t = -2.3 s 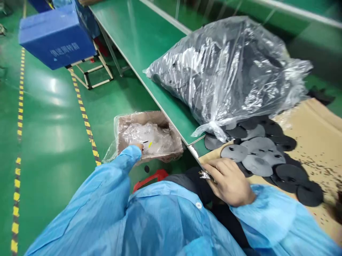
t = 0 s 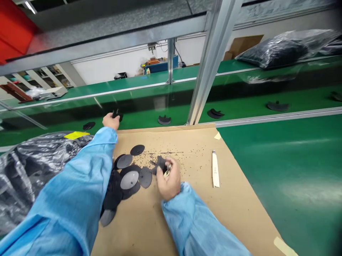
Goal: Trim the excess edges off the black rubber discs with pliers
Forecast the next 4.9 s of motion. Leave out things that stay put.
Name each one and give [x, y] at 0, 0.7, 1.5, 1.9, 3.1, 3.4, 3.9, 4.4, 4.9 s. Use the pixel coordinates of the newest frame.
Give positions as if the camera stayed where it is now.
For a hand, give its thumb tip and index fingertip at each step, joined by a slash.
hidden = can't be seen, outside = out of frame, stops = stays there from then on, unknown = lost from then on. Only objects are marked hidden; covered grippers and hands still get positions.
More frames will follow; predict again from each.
small pliers with cream handles: [167, 170] [156, 172] [154, 175] [156, 173] [148, 183] [150, 183] [168, 170] [140, 176] [152, 179]
stack of black rubber discs: [117, 115] [136, 174] [135, 174] [136, 171] [136, 179] [138, 180] [131, 166] [122, 157] [138, 170]
left hand: [120, 117]/[116, 117] [139, 173]/[139, 163] [137, 176]/[139, 161] [137, 172]/[136, 160] [136, 171]/[141, 163] [138, 172]/[143, 164] [125, 164]/[126, 159] [121, 161]/[118, 160] [138, 171]/[142, 165]
right hand: [162, 167]/[166, 159] [155, 175]/[155, 160] [156, 176]/[152, 168] [157, 175]/[153, 168] [149, 187]/[143, 178] [153, 187]/[145, 179] [161, 172]/[159, 164] [143, 178]/[137, 173] [149, 176]/[145, 170]

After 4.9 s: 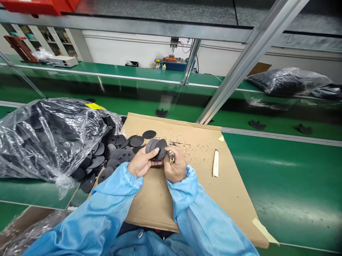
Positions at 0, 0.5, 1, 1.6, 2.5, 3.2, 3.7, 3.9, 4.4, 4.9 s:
small pliers with cream handles: [171, 156] [172, 151] [172, 150] [174, 150] [182, 150] [179, 152] [175, 151] [167, 153] [164, 153] [162, 153]
stack of black rubber discs: [156, 149] [154, 147] [155, 149] [158, 151] [147, 133] [116, 106] stops
stack of black rubber discs: [161, 112] [161, 112] [161, 112] [161, 112] [161, 112] [155, 112] [153, 128] [150, 142] [149, 146] [148, 146]
left hand: [159, 148]/[159, 145] [159, 148]/[155, 141] [160, 151]/[157, 144] [161, 152]/[161, 146] [150, 132]/[147, 126] [158, 113]/[150, 108] [157, 124]/[154, 122] [154, 145]/[150, 137] stops
right hand: [168, 154]/[165, 149] [163, 151]/[166, 147] [163, 150]/[166, 148] [163, 151]/[166, 148] [174, 146]/[175, 143] [176, 147]/[175, 144] [172, 149]/[173, 140] [166, 152]/[164, 144] [164, 155]/[161, 146] [163, 155]/[158, 150]

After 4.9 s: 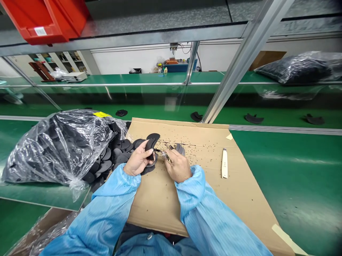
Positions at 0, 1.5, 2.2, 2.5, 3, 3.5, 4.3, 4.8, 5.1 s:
small pliers with cream handles: [165, 155] [159, 164] [151, 161] [173, 154] [175, 154] [175, 156] [169, 161] [172, 156] [174, 157]
stack of black rubber discs: [151, 149] [150, 159] [145, 138] [152, 141] [158, 153] [160, 153] [160, 151] [153, 145] [138, 108]
single black rubber disc: hidden hidden [148, 158] [161, 154] hidden hidden hidden hidden hidden
left hand: [155, 150]/[153, 141] [156, 150]/[158, 148] [142, 141]/[139, 140] [152, 146]/[152, 142] [160, 154]/[158, 146] [161, 155]/[160, 149] [157, 154]/[161, 152] [155, 143]/[153, 140] [143, 112]/[141, 104]
right hand: [167, 157]/[162, 152] [163, 167]/[158, 164] [153, 162]/[149, 159] [162, 154]/[165, 152] [164, 153]/[167, 152] [161, 156]/[167, 153] [162, 158]/[159, 156] [166, 153]/[164, 150] [169, 153]/[167, 151]

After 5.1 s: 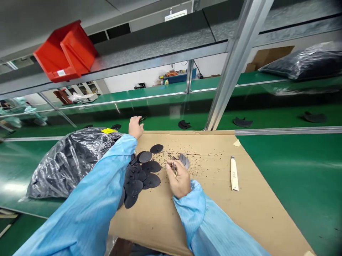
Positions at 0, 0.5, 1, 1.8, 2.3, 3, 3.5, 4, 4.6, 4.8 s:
small pliers with cream handles: [174, 169] [199, 160] [196, 160] [187, 157] [198, 152] [185, 162] [178, 165] [173, 165] [168, 167] [167, 167]
single black rubber disc: [157, 149] [157, 149] [157, 149] [154, 146] [161, 161] [162, 169] hidden hidden hidden hidden
stack of black rubber discs: [142, 120] [137, 126] stops
stack of black rubber discs: [184, 161] [183, 164] [179, 168] [179, 168] [179, 168] [176, 167] [158, 162] [154, 166] [150, 163] [150, 163]
left hand: [144, 126]/[142, 119] [186, 162]/[178, 154] [173, 157]/[171, 150] [163, 150]/[156, 147] [165, 164]/[162, 154] [165, 172]/[165, 159] [160, 160]/[156, 157] [158, 161]/[155, 157] [155, 157]/[155, 151] [154, 158]/[155, 150]
right hand: [168, 165]/[167, 163] [201, 153]/[206, 150] [196, 153]/[197, 148] [182, 158]/[185, 146] [193, 151]/[193, 147] [180, 163]/[183, 159] [172, 160]/[174, 154] [163, 168]/[165, 166] [165, 168]/[165, 160] [165, 168]/[163, 161]

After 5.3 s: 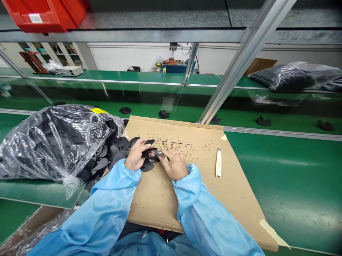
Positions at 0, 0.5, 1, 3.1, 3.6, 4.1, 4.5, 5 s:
small pliers with cream handles: [162, 155] [167, 151] [163, 156] [152, 153] [169, 148] [174, 150] [175, 149] [172, 151]
stack of black rubber discs: [149, 146] [149, 144] [149, 149] hidden [161, 150] [164, 151] [161, 151] [157, 148]
right hand: [161, 156]/[158, 152] [162, 152]/[163, 145] [159, 156]/[157, 148] [151, 157]/[151, 151] [159, 148]/[164, 142] [164, 150]/[167, 146] [164, 152]/[167, 147] [164, 151]/[163, 149]

